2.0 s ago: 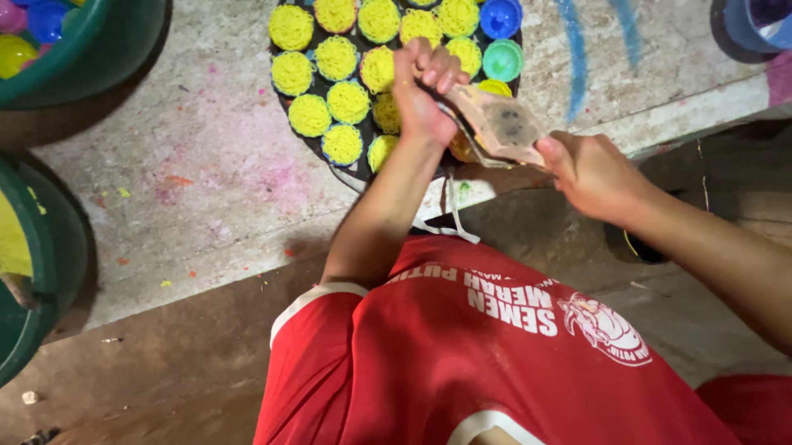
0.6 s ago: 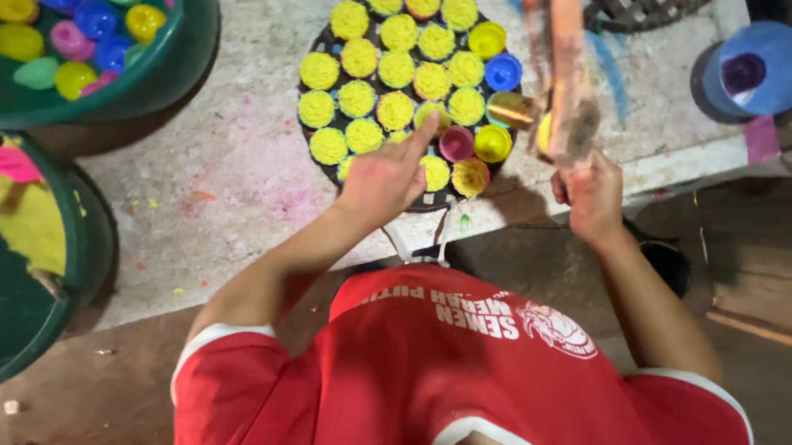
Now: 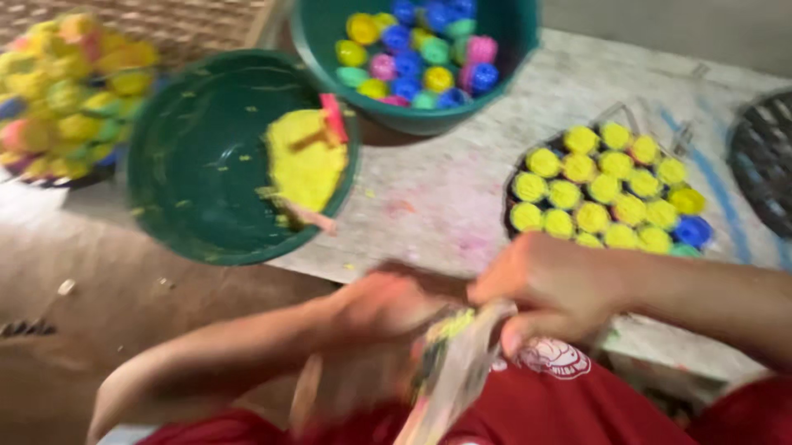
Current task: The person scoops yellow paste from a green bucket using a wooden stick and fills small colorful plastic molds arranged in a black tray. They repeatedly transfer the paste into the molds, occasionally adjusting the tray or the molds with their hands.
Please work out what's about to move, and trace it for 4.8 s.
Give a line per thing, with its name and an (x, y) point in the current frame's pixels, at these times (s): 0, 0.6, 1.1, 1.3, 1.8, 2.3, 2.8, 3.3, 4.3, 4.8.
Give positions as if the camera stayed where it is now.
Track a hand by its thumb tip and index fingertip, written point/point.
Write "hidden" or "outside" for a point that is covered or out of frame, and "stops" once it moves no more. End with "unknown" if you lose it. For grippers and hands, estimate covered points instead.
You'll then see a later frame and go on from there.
wooden dough press with brass nozzle: (455, 358) (182, 270) (132, 205) (116, 205) (125, 200) (143, 199) (192, 198) (157, 204) (204, 201) (196, 198)
wooden stick: (301, 213) (292, 170) (284, 134) (282, 120) (314, 166) (281, 154) (277, 167) (274, 169) (275, 171) (274, 183)
left hand: (442, 333)/(458, 319) (126, 328)/(164, 300) (172, 207)/(131, 196) (158, 204)/(114, 193) (166, 197)/(121, 185) (169, 196)/(128, 178) (223, 220)/(199, 187) (194, 207)/(143, 170) (227, 213)/(202, 172) (217, 219)/(180, 167)
right hand: (510, 367)/(504, 310) (273, 162)/(258, 159) (263, 194)/(265, 189) (265, 140)/(270, 138) (314, 173)/(291, 175) (289, 160)/(281, 156) (269, 185)/(247, 174) (269, 180)/(259, 166) (241, 204)/(226, 194) (244, 204)/(226, 192)

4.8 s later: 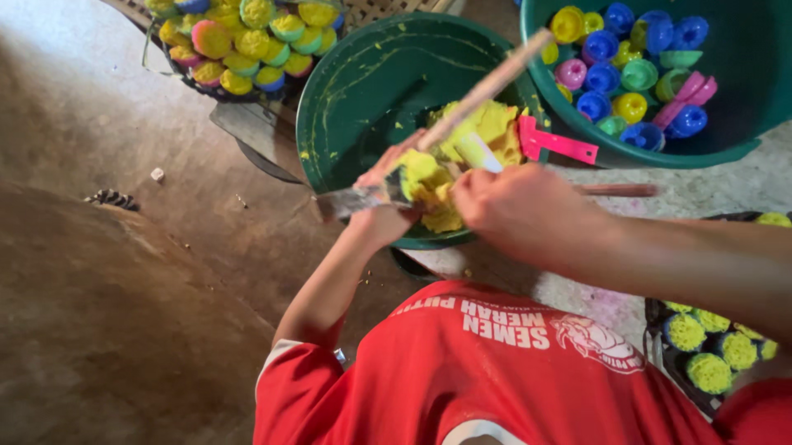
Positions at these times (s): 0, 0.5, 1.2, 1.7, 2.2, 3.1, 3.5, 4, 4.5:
wooden dough press with brass nozzle: (418, 167) (372, 116) (403, 112) (579, 203) (742, 417) outside outside outside outside
wooden stick: (532, 192) (456, 207) (485, 174) (514, 171) (543, 168) stops
left hand: (426, 194)/(419, 132) (397, 134)/(374, 91) (418, 133)/(369, 68) (514, 264)/(539, 234) (678, 416)/(688, 378) outside outside (737, 349)/(732, 374) outside
right hand: (494, 203)/(480, 183) (473, 221)/(463, 192) (496, 188)/(485, 158) (682, 211)/(733, 107) outside outside outside outside outside

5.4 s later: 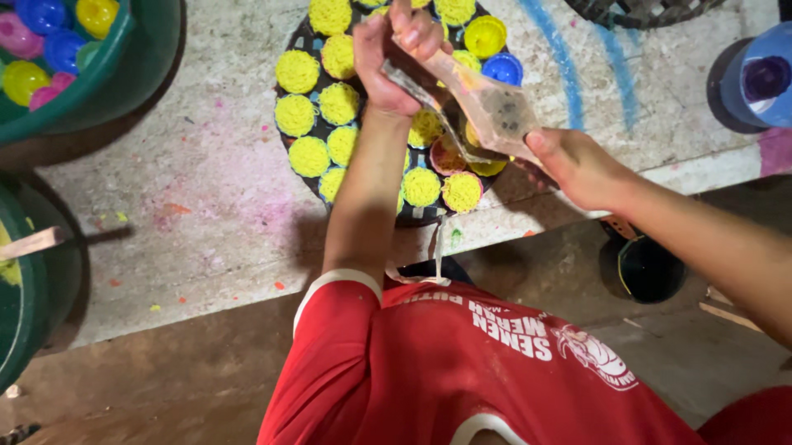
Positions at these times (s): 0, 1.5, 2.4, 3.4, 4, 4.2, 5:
wooden dough press with brass nozzle: (495, 117) (519, 101) (530, 119) (544, 109) (558, 98) (564, 99) outside
left hand: (375, 20)/(399, 30) (445, 96)/(459, 100) (456, 33)/(467, 48) (477, 21)/(478, 44) (506, 14)/(509, 17) (489, 80)/(491, 101) outside/(424, 413)
right hand: (533, 135)/(524, 168) (564, 130)/(543, 157) (571, 128)/(571, 171) (579, 123)/(578, 142) (599, 114)/(594, 144) (608, 119)/(598, 154) outside/(483, 413)

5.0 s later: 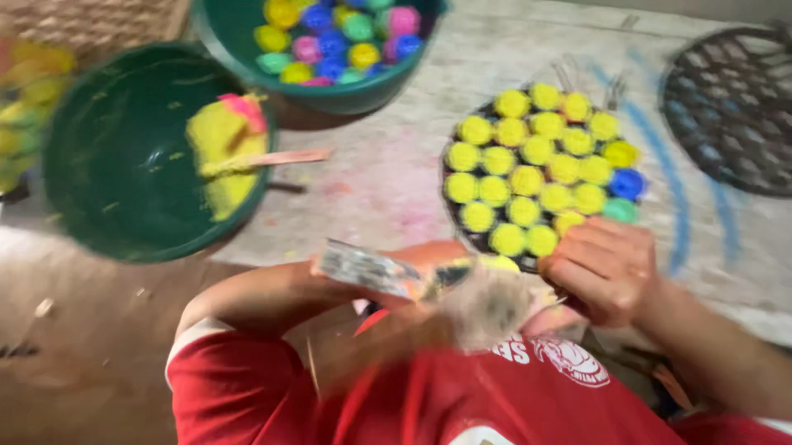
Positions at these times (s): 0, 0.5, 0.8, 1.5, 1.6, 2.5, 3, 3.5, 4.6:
wooden dough press with brass nozzle: (476, 303) (240, 395) (105, 279) (112, 248) (127, 250) (119, 275) (136, 258) (77, 232) (57, 226)
wooden stick: (266, 161) (266, 161) (266, 161) (266, 161) (266, 161) (266, 161) (266, 161) (266, 161) (235, 144)
pink plastic scraper: (245, 111) (245, 111) (245, 111) (240, 49) (254, 68) (377, 132) (312, 136) (158, 231) (223, 30)
left hand: (473, 326)/(493, 303) (218, 392)/(241, 347) (79, 356)/(117, 302) (160, 265)/(156, 255) (174, 276)/(169, 257) (166, 274)/(162, 262) (180, 270)/(175, 257) (70, 244)/(55, 225) (107, 238)/(81, 233)
right hand: (524, 340)/(554, 266) (265, 381)/(301, 356) (206, 206)/(216, 181) (220, 82)/(240, 64) (257, 54)/(260, 53) (386, 144)/(371, 134) (318, 160)/(308, 123) (190, 239)/(115, 227) (242, 140)/(248, 137)

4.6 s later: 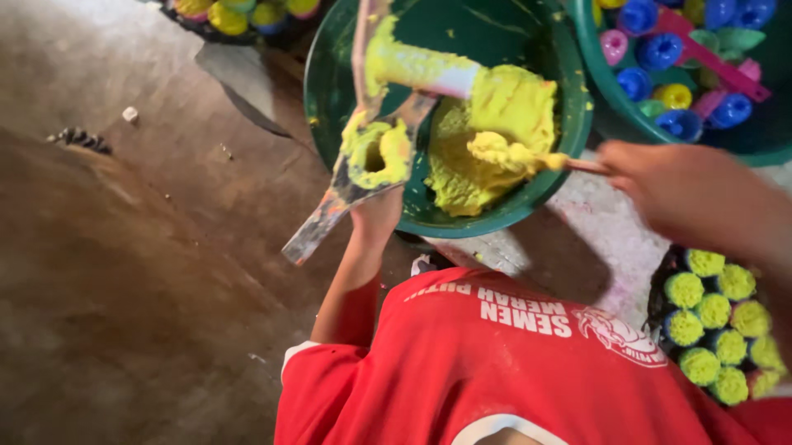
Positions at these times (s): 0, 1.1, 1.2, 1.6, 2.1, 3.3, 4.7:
wooden dough press with brass nozzle: (377, 126) (485, 125) (509, 119) (444, 109) (449, 99) (467, 138) outside
wooden stick: (582, 166) (600, 172) (624, 157) (565, 140) (530, 151) (634, 183) (622, 156)
left hand: (401, 163)/(393, 148) (460, 117)/(474, 73) (486, 149)/(497, 101) (465, 136)/(454, 90) (454, 130)/(433, 78) (465, 158)/(486, 124) (738, 433)/(777, 408)
right hand: (622, 182)/(617, 178) (606, 190)/(584, 173) (597, 172)/(548, 154) (604, 194)/(572, 134) (558, 186)/(550, 142) (584, 192)/(581, 174) outside

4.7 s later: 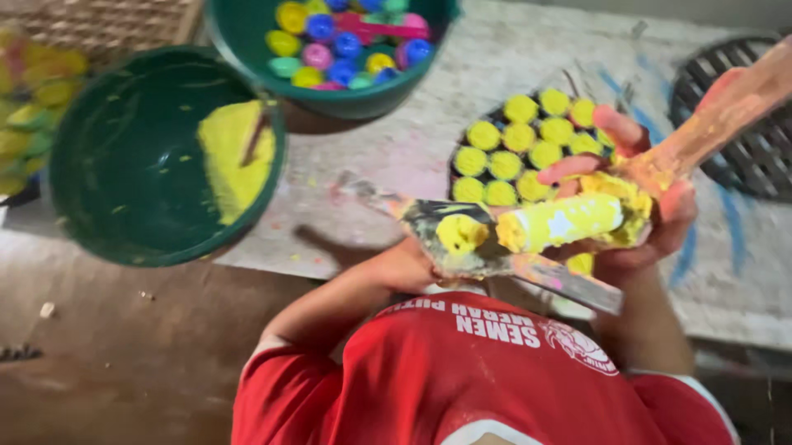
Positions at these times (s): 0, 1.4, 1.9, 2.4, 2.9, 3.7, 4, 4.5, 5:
wooden dough press with brass nozzle: (538, 229) (680, 208) (654, 192) (658, 184) (655, 178) (731, 193) (779, 271) (784, 357) outside
left hand: (487, 272)/(504, 234) (612, 111)/(629, 117) (597, 105)/(605, 113) (604, 95)/(615, 108) (608, 88)/(614, 107) (600, 214)/(620, 181) (691, 264)/(716, 217) outside (587, 158)/(620, 116)
right hand: (687, 193)/(596, 138) (734, 237)/(680, 268) (686, 215)/(668, 253) (691, 205)/(673, 247) (691, 200)/(676, 248) (780, 227)/(702, 230) (782, 324)/(700, 292) (783, 402)/(677, 411) outside/(697, 340)

